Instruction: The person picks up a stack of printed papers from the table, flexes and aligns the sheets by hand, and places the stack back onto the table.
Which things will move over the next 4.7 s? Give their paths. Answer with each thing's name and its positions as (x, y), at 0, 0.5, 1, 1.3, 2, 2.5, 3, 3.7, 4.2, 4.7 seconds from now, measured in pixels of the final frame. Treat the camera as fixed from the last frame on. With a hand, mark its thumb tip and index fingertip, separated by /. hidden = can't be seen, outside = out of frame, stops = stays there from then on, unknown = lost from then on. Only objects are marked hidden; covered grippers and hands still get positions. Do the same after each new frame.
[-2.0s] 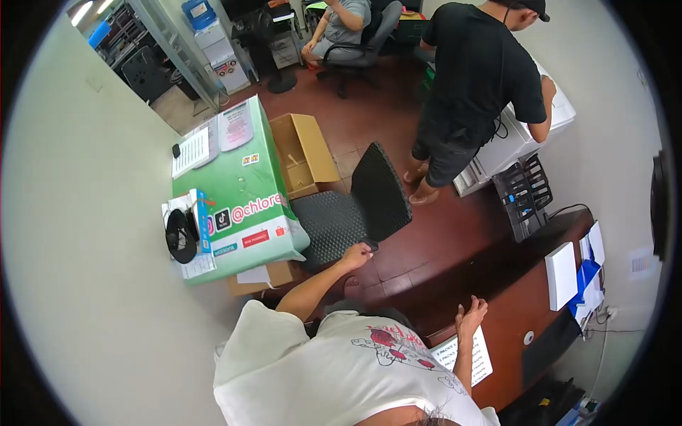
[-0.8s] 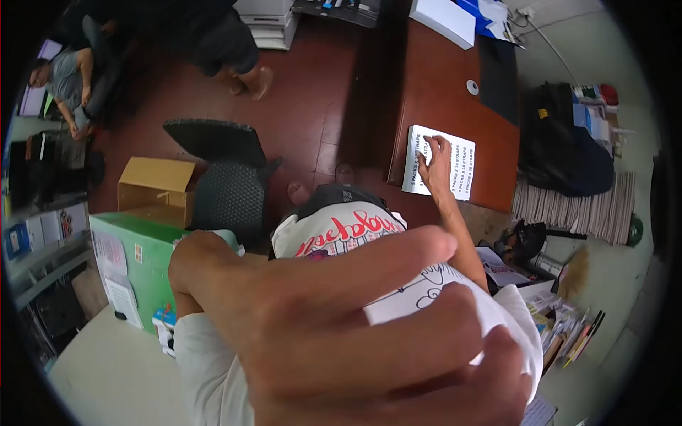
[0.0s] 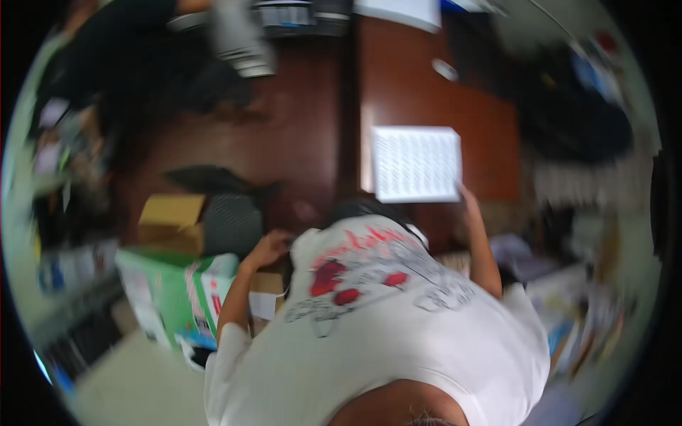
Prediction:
stack of printed white papers: (417, 164) (413, 163) (416, 158) (415, 160) (409, 160) (411, 160) (412, 161) (441, 156) (482, 114) (480, 92)
left hand: (282, 250)/(287, 235) (380, 183)/(375, 197) (389, 181)/(383, 189) (393, 185)/(389, 190) (419, 187)/(415, 186) (441, 187)/(436, 186) (452, 183)/(444, 180) (453, 177)/(451, 172) (459, 165)/(454, 157) (470, 137)/(466, 122)
right hand: (460, 183)/(453, 185) (454, 184)/(449, 186) (455, 186)/(451, 189) (460, 197)/(470, 174) (476, 202)/(475, 174) (473, 195)/(471, 168) (465, 181)/(465, 159) (493, 160)/(495, 151) (524, 124)/(516, 99) (535, 89)/(521, 78)

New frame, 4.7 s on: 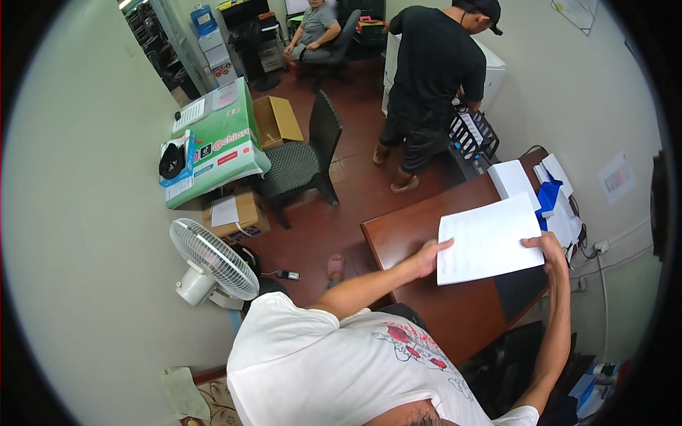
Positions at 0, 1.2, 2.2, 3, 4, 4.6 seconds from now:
stack of printed white papers: (490, 241) (456, 280) (457, 288) (449, 287) (452, 283) (453, 283)
left hand: (454, 238)/(461, 241) (432, 267)/(437, 257) (462, 279)/(474, 259) (440, 265)/(436, 256) (440, 276)/(438, 255) (443, 278)/(443, 262)
right hand: (525, 243)/(523, 237) (464, 303)/(470, 302) (458, 288)/(481, 267) (470, 298)/(479, 298) (454, 296)/(476, 300) (460, 296)/(464, 299)

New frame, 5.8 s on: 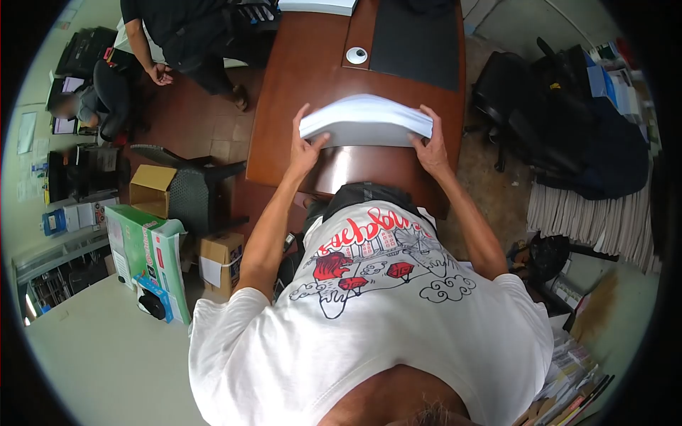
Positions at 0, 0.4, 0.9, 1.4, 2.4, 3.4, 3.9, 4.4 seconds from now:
stack of printed white papers: (365, 120) (371, 128) (337, 94) (337, 131) (345, 126) (335, 131) (326, 97) (326, 113)
left hand: (327, 129)/(317, 113) (335, 136)/(327, 118) (310, 61)/(304, 56) (302, 153)/(311, 163) (334, 145)/(317, 140) (320, 129)/(301, 122) (298, 130)/(292, 121) (302, 114)/(285, 106)
right hand: (411, 128)/(418, 114) (409, 133)/(415, 120) (392, 96)/(392, 86) (365, 140)/(371, 137) (350, 118)/(356, 116) (337, 121)/(356, 101) (363, 112)/(368, 92) (352, 104)/(361, 83)

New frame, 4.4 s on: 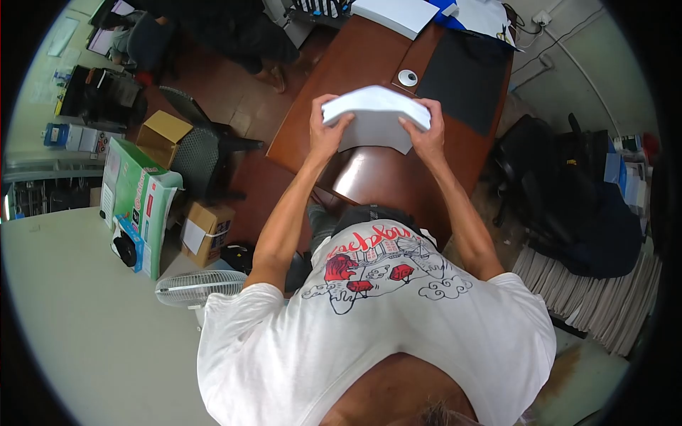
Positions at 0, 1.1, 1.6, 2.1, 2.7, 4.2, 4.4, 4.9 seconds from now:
stack of printed white papers: (375, 117) (366, 126) (369, 143) (385, 154) (365, 143) (365, 107) stops
left hand: (354, 111)/(340, 98) (365, 165)/(375, 151) (306, 166)/(330, 175) (351, 148)/(342, 147) (357, 167)/(352, 165) (337, 112)/(332, 108) (343, 126)/(328, 110) (349, 109)/(339, 99)
right hand: (401, 118)/(415, 102) (404, 146)/(386, 151) (399, 168)/(401, 165) (418, 172)/(420, 167) (387, 170)/(384, 169) (395, 108)/(396, 105) (396, 127)/(405, 108) (387, 114)/(395, 102)

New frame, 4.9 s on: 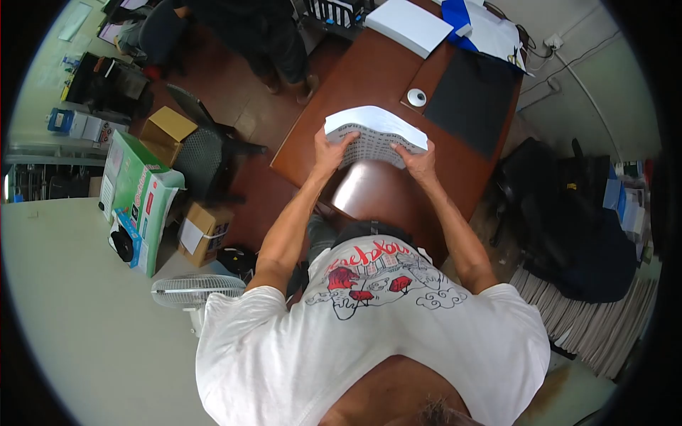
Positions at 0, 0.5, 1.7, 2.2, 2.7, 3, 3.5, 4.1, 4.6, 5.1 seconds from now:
stack of printed white papers: (374, 134) (376, 142) (380, 152) (386, 142) (383, 159) (384, 167) (378, 162) (364, 164) (356, 161) (361, 168)
left hand: (358, 130)/(349, 119) (317, 141)/(344, 146) (358, 145)/(347, 144) (352, 136)/(347, 133) (348, 163)/(341, 150) (353, 170)/(344, 154) (350, 127)/(341, 112) (352, 186)/(356, 187) (345, 172)/(342, 175) (343, 159)/(343, 161)
right hand: (395, 138)/(405, 126) (407, 143)/(409, 137) (404, 150)/(418, 135) (423, 139)/(426, 131) (417, 167)/(427, 157) (417, 175)/(426, 163) (412, 171)/(417, 158) (387, 180)/(387, 174) (389, 183)/(395, 173) (384, 164)/(392, 151)

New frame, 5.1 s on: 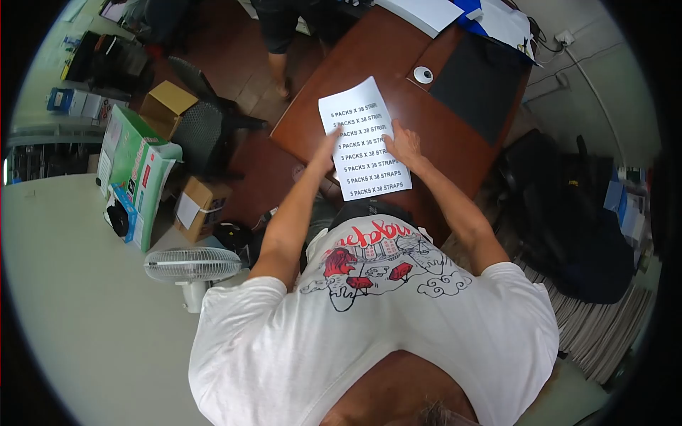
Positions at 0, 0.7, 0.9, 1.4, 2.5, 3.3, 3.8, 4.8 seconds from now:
stack of printed white papers: (363, 141) (374, 108) (374, 110) (376, 115) (396, 118) (396, 131) (387, 102) (336, 132)
left hand: (345, 130)/(344, 132) (344, 117)/(336, 107) (351, 109)/(341, 98) (375, 117)/(347, 66) (358, 111)/(355, 102) (372, 128)/(359, 117) (361, 91)/(351, 78) (329, 105)/(323, 99)
right hand: (387, 137)/(396, 125) (402, 122)/(412, 106) (397, 116)/(409, 103) (391, 119)/(403, 106) (430, 130)/(440, 124) (422, 147)/(435, 140) (416, 116)/(429, 111) (361, 135)/(368, 136)

